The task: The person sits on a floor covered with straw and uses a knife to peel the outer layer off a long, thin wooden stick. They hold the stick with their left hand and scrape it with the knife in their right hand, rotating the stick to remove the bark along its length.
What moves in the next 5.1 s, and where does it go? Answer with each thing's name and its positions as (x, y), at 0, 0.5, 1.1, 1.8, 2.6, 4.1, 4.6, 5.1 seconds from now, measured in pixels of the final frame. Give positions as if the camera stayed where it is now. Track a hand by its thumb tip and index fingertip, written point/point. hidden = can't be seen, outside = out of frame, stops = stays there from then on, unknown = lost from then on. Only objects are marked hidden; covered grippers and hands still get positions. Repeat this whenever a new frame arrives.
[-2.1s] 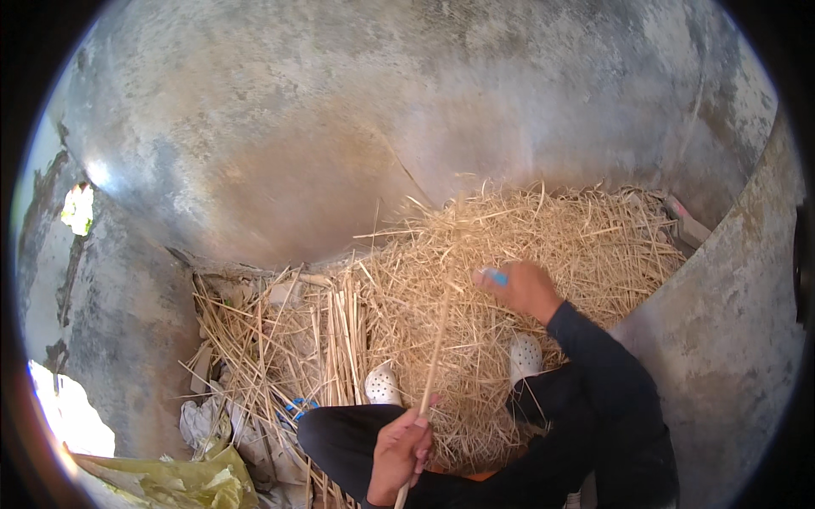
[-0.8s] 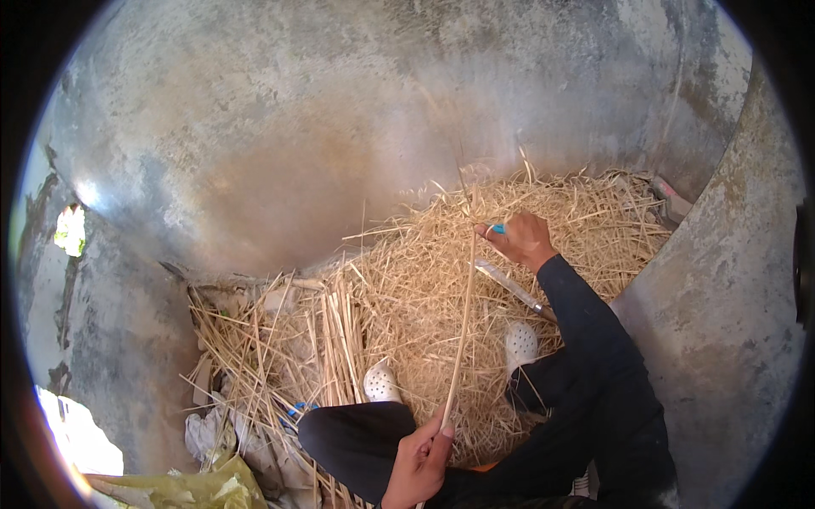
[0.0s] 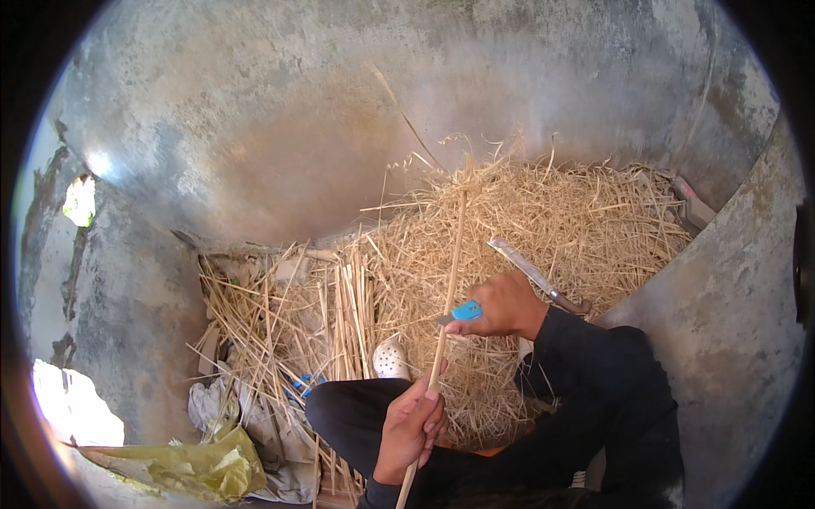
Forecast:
long thin wooden stick: (443, 337) (445, 334) (452, 338) (418, 310) (472, 317) (470, 332) (440, 328) (454, 325)
blue utility knife: (467, 312) (464, 335) (484, 284) (491, 281) (498, 273) (498, 244) (466, 335) (484, 281)
left hand: (435, 392)/(445, 370) (441, 402)/(443, 374) (445, 408)/(447, 382) (412, 393)/(420, 366) (460, 398)/(468, 410) (465, 423)/(475, 407) (424, 397)/(443, 376) (440, 403)/(454, 385)
right hand: (449, 335)/(488, 311) (449, 336)/(485, 319) (470, 290)/(499, 287) (463, 296)/(501, 296) (475, 295)/(503, 291) (480, 249)/(514, 251) (454, 335)/(495, 321) (464, 302)/(503, 288)

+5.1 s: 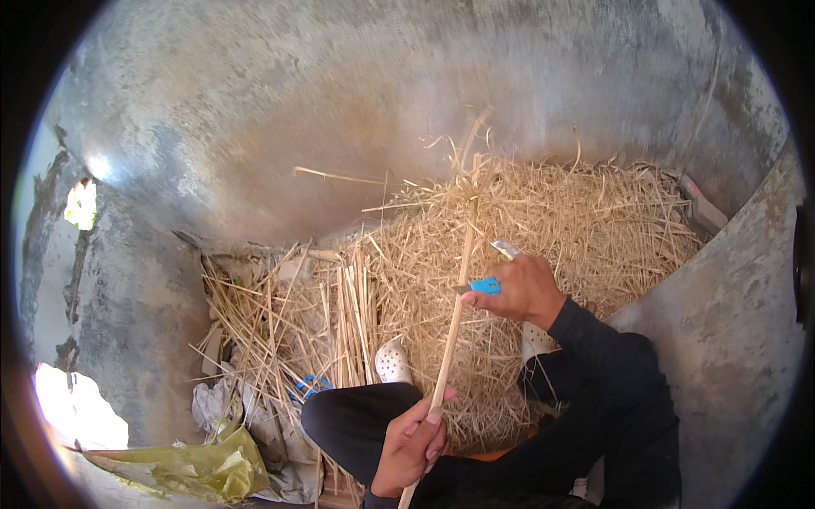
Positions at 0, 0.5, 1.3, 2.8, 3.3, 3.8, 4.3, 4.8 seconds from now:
long thin wooden stick: (453, 333) (465, 339) (480, 339) (457, 345) (464, 342) (449, 341) (444, 340) (463, 339)
blue utility knife: (485, 286) (520, 230) (522, 232) (488, 285) (517, 229) (485, 299) (472, 333) (507, 247)
left hand: (438, 414)/(453, 394) (444, 416)/(459, 398) (453, 421)/(474, 405) (443, 434)/(456, 413) (445, 423)/(460, 408) (431, 417)/(450, 406) (423, 423)/(447, 410) (434, 434)/(457, 422)
right hand: (464, 308)/(505, 293) (494, 236)/(532, 255) (474, 288)/(501, 277) (463, 307)/(498, 297) (492, 228)/(528, 254) (463, 326)/(508, 315) (459, 335)/(502, 323) (479, 272)/(518, 276)

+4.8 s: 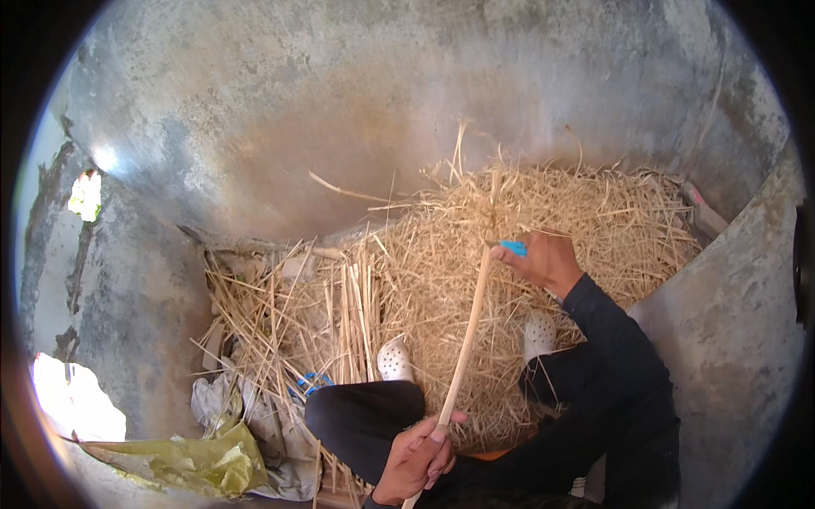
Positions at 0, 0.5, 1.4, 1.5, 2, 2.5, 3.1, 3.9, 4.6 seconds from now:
long thin wooden stick: (470, 336) (481, 339) (458, 343) (469, 340) (485, 347) (279, 240) (404, 300) (483, 278) (524, 296)
blue utility knife: (513, 248) (533, 227) (480, 330) (508, 262) (530, 233) (517, 275) (532, 262) (590, 192) (591, 179)
left hand: (440, 429)/(462, 418) (446, 435)/(465, 421) (444, 428)/(448, 398) (448, 431)/(453, 401) (458, 429)/(460, 399) (277, 248)/(289, 223) (393, 299)/(402, 283) (394, 368)/(391, 380) (452, 463)/(459, 426)
right hand: (485, 272)/(523, 277) (506, 236)/(543, 252) (467, 331)/(504, 312) (479, 293)/(514, 288) (507, 235)/(536, 250) (490, 275)/(519, 290) (506, 255)/(493, 267) (580, 169)/(564, 198) (586, 147)/(568, 176)

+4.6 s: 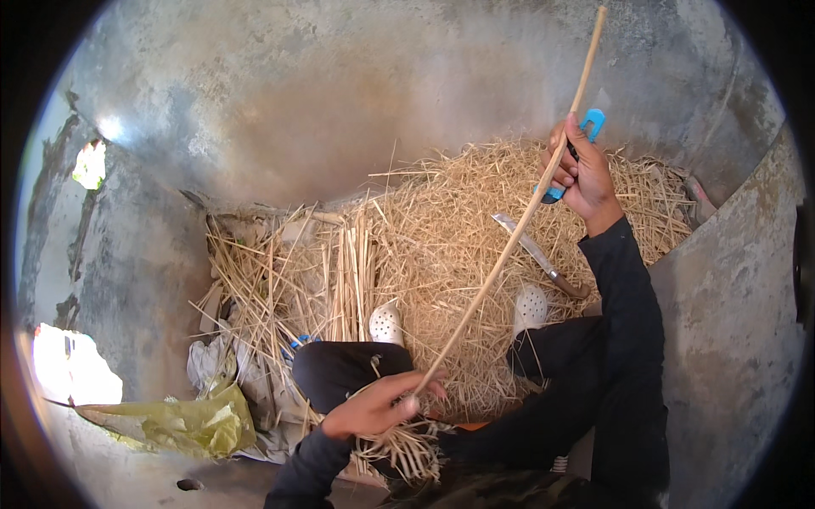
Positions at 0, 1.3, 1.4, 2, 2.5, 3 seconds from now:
long thin wooden stick: (504, 255) (420, 332) (425, 340) (464, 404) (421, 356) (403, 361)
blue utility knife: (578, 148) (437, 350) (455, 300) (569, 170) (440, 366) (436, 343)
left hand: (428, 422)/(438, 385) (410, 415)/(408, 392) (412, 424)/(410, 401) (422, 461)/(426, 439) (405, 426)/(414, 400) (399, 431)/(410, 405)
right hand: (575, 116)/(555, 143) (427, 350)/(465, 331) (433, 319)/(473, 306) (549, 167)/(568, 181) (424, 374)/(469, 348) (416, 360)/(466, 337)

